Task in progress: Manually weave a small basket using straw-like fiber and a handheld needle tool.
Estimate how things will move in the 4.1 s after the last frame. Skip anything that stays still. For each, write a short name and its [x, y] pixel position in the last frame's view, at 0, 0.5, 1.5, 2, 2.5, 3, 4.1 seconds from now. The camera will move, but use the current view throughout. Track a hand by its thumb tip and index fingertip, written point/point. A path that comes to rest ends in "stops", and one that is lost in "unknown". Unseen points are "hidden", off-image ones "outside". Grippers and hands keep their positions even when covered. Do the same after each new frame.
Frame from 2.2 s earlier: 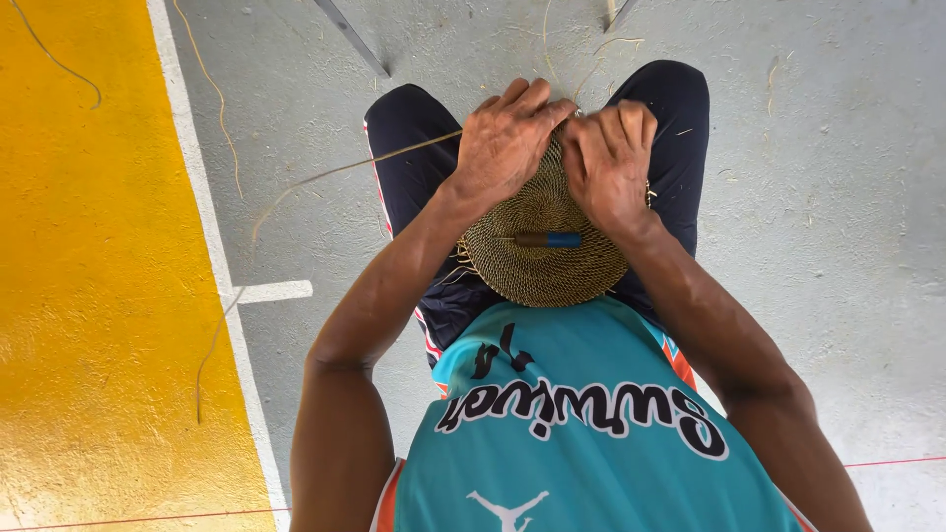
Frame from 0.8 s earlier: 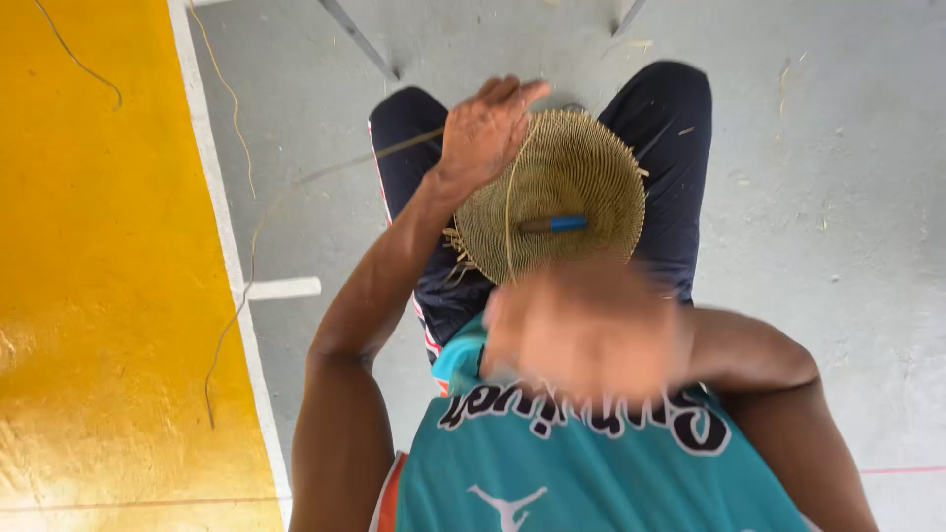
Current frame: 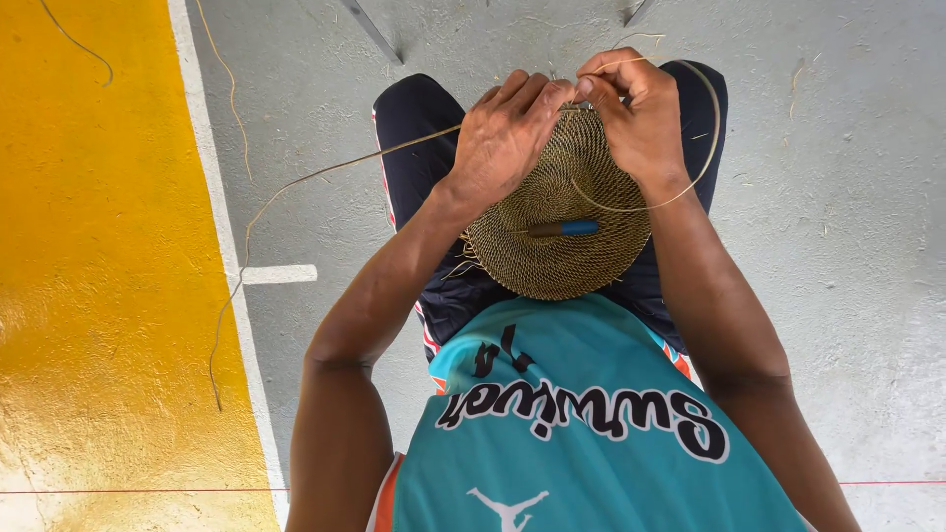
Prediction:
small round woven basket: [559, 207] [559, 208] [557, 230] stops
pale weaving fiber strand: [695, 180] [709, 146] [649, 259] [671, 250] [695, 206] [711, 195] [569, 56]
long brown fiber strand: [293, 183] [289, 166] [300, 223] [344, 303] [319, 242] [330, 222] [323, 226]
left hand: [559, 109]/[564, 82] [561, 116]/[569, 82] [562, 152]/[517, 127] [544, 154]/[511, 150] [542, 151]/[538, 137] [563, 130]/[562, 124] [554, 136]/[578, 122]
right hand: [579, 80]/[583, 75] [582, 98]/[578, 98] [586, 151]/[593, 142] [587, 151]/[591, 146] [589, 157]/[589, 135] [597, 145]/[595, 137] [602, 115]/[610, 108]

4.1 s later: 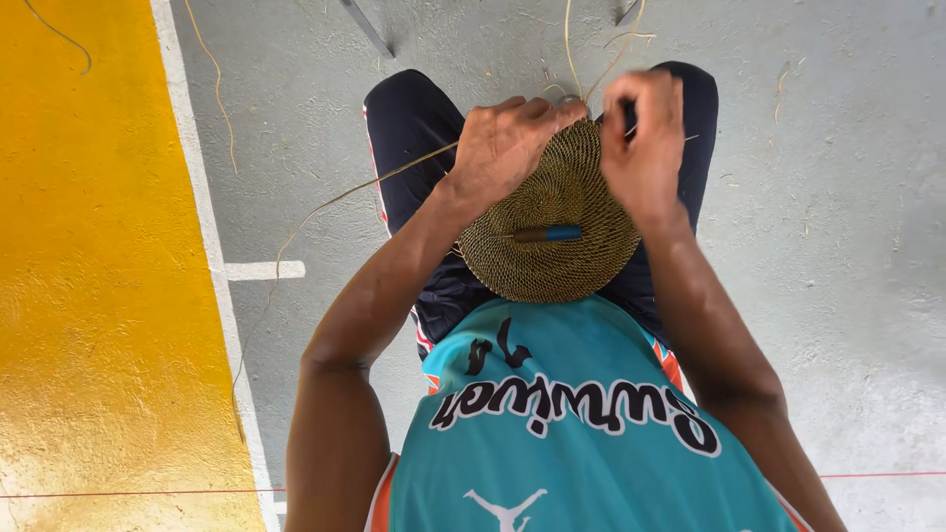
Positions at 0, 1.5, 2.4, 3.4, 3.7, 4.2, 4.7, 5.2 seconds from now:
pale weaving fiber strand: [569, 37] [602, 143] [586, 113] [618, 127] [613, 101] [566, 165] [609, 48] [575, 25]
long brown fiber strand: [313, 211] [312, 218] [291, 184] [325, 211] [319, 212] [318, 208] [315, 194] [328, 178]
left hand: [552, 120]/[577, 107] [553, 132]/[546, 110] [550, 105]/[535, 94] [568, 109]/[570, 97] [568, 113]/[569, 101] [571, 121]/[562, 114] [565, 125]/[592, 109] [557, 103]/[582, 83]
right hand: [602, 99]/[611, 92] [586, 93]/[591, 87] [658, 89]/[659, 87] [582, 134]/[592, 117] [587, 140]/[586, 135] [561, 207]/[553, 203] outside [575, 116]/[580, 101]

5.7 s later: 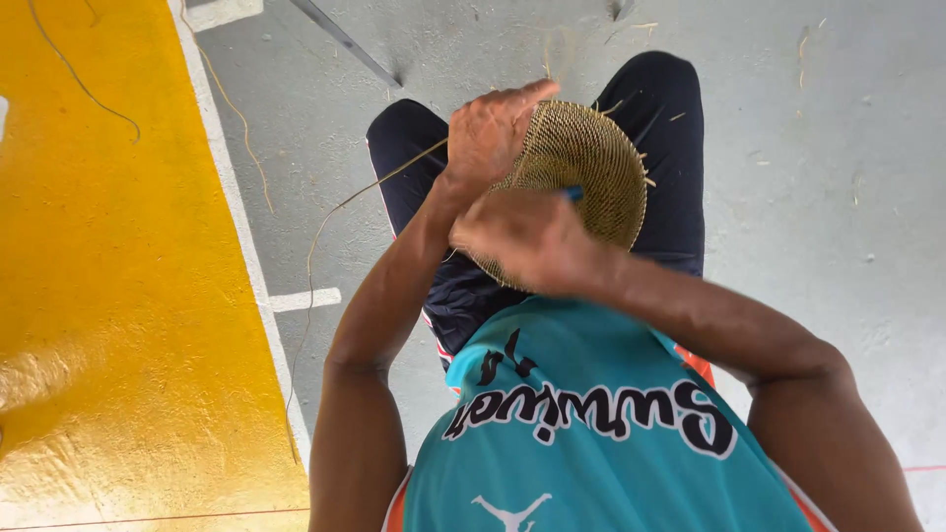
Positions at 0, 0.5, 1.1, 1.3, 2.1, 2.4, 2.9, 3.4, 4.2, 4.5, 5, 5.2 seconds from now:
small round woven basket: [559, 189] [543, 205] [541, 207] [543, 205] [535, 213] [535, 214] [533, 214] [531, 222] [527, 223] [540, 217] stops
pale weaving fiber strand: [525, 163] [552, 178] [613, 179] [606, 177] [632, 149] [634, 133] [628, 123] [586, 77] [536, 55] [507, 169] [553, 212] [553, 174]
long brown fiber strand: [327, 217] [310, 205] [321, 222] [322, 220] [303, 244] [313, 255] [320, 232] [313, 228] [313, 234] [319, 237] stops
left hand: [534, 108]/[550, 89] [526, 116]/[538, 101] [526, 109]/[528, 97] [530, 113]/[526, 103] [524, 136]/[489, 125] [522, 132]/[493, 124] [524, 122]/[513, 125] [525, 126]/[526, 111] [525, 128]/[537, 112] [518, 130]/[537, 115] [518, 135]/[532, 111] [514, 133]/[516, 114]
right hand: [475, 272]/[456, 264] [589, 79]/[573, 57] [557, 88]/[557, 85] [555, 97]/[555, 95] [556, 123]/[560, 118] [554, 124]/[557, 122] [554, 122]/[558, 122] [548, 131]/[548, 121] [539, 141]/[536, 131] [516, 218]/[503, 224] [556, 100]/[557, 99] [531, 93]/[522, 79]

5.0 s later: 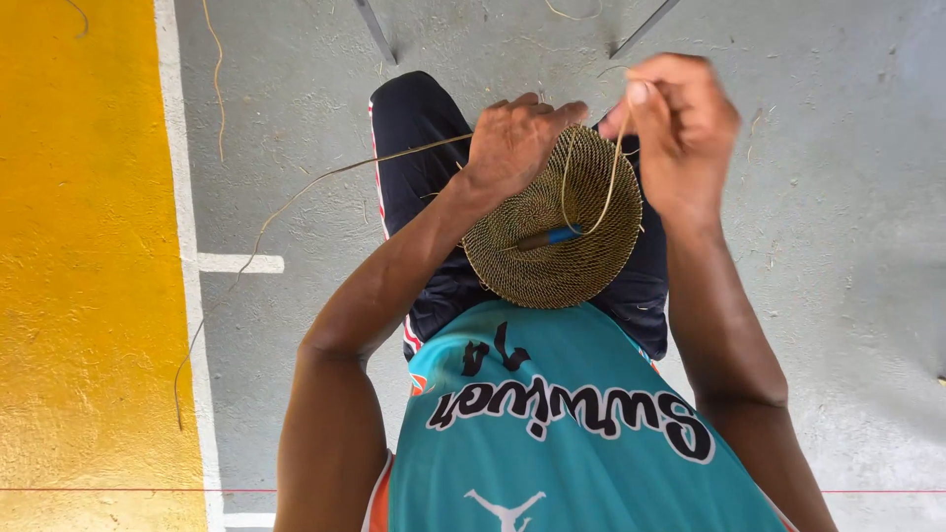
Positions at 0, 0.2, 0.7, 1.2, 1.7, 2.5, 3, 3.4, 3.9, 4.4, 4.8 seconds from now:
pale weaving fiber strand: [606, 204] [595, 169] [605, 139] [610, 137] [616, 140] [627, 133] [628, 148] [627, 206] [631, 204] [636, 177] [613, 181]
long brown fiber strand: [318, 179] [316, 181] [322, 191] [325, 196] [326, 193] [327, 183] [328, 174] [335, 196] [340, 178] stops
left hand: [554, 123]/[576, 103] [551, 120]/[559, 102] [561, 130]/[541, 125] [552, 125]/[555, 114] [556, 127]/[553, 120] [565, 120]/[555, 118] [564, 118]/[555, 113] [578, 137]/[572, 127] [576, 134]/[582, 117] [572, 131]/[584, 112] [568, 137]/[584, 116]
right hand: [644, 93]/[645, 92] [597, 83]/[593, 65] [588, 93]/[590, 88] [591, 93]/[591, 91] [592, 97]/[591, 93] [582, 111]/[586, 114] [587, 115]/[587, 115] [604, 151]/[615, 136] [605, 141]/[620, 131] [621, 135]/[633, 126] [584, 188]/[579, 184]

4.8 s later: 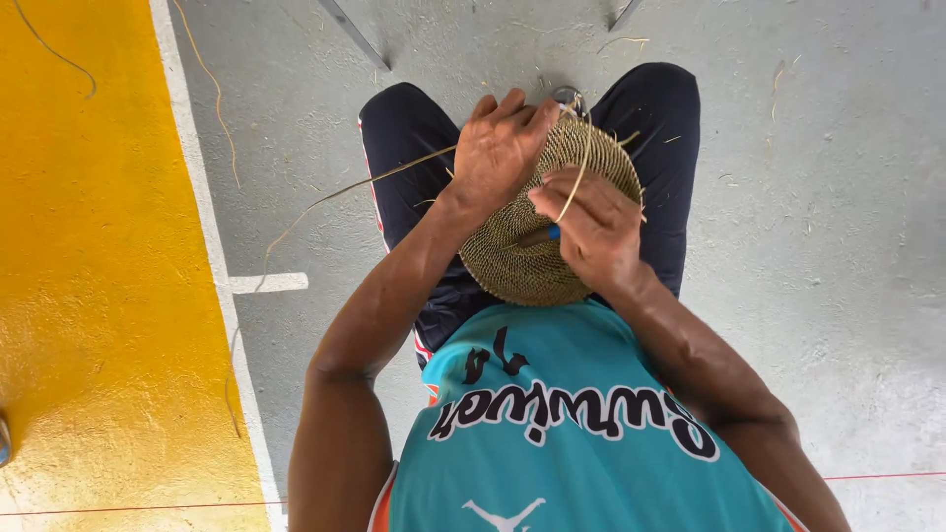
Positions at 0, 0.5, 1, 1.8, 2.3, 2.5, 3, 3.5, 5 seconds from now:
pale weaving fiber strand: [579, 177] [638, 145] [652, 152] [624, 133] [602, 99] [619, 108] [605, 37] [540, 41] [525, 248]
long brown fiber strand: [313, 205] [309, 219] [304, 229] [306, 225] [308, 217] stops
left hand: [537, 133]/[549, 108] [541, 120]/[539, 110] [532, 129]/[546, 91] [522, 124]/[529, 116] [524, 118]/[530, 95] [526, 120]/[531, 94] [537, 135]/[550, 120] [532, 124]/[550, 103] [534, 127]/[548, 96]
right hand: [552, 188]/[545, 185] [596, 107]/[594, 94] [566, 104]/[546, 96] [613, 121]/[619, 116] [557, 132]/[561, 127] [551, 146]/[560, 134] [564, 102]/[565, 101] [555, 133]/[556, 124] [484, 341]/[478, 335]

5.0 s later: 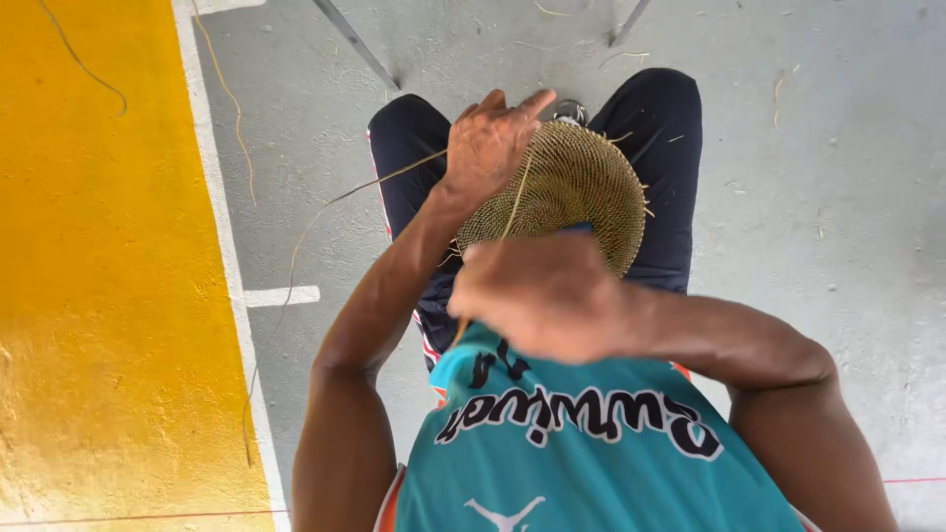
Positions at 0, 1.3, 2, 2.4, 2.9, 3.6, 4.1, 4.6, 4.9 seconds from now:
small round woven basket: [556, 204] [537, 213] [540, 214] [538, 202] [550, 206] [553, 206] [550, 218] stops
pale weaving fiber strand: [514, 207] [607, 127] [606, 124] [584, 139] [608, 201] [626, 186] [605, 157] [612, 166] [614, 165]
long brown fiber strand: [322, 208] [308, 221] [310, 217] [304, 199] [316, 201] stops
small metal needle tool: hidden hidden hidden hidden [599, 131] [595, 140] [581, 138] stops
left hand: [532, 120]/[544, 90] [525, 128]/[530, 80] [530, 131]/[538, 80] [508, 112]/[507, 103] [523, 133]/[528, 120] [546, 157]/[549, 134] stops
right hand: [478, 298]/[472, 291] [558, 87]/[560, 92] [547, 110]/[551, 116] [556, 170]/[566, 144] [630, 156]/[606, 127] [614, 141]/[595, 130] [591, 133]/[576, 134] stops

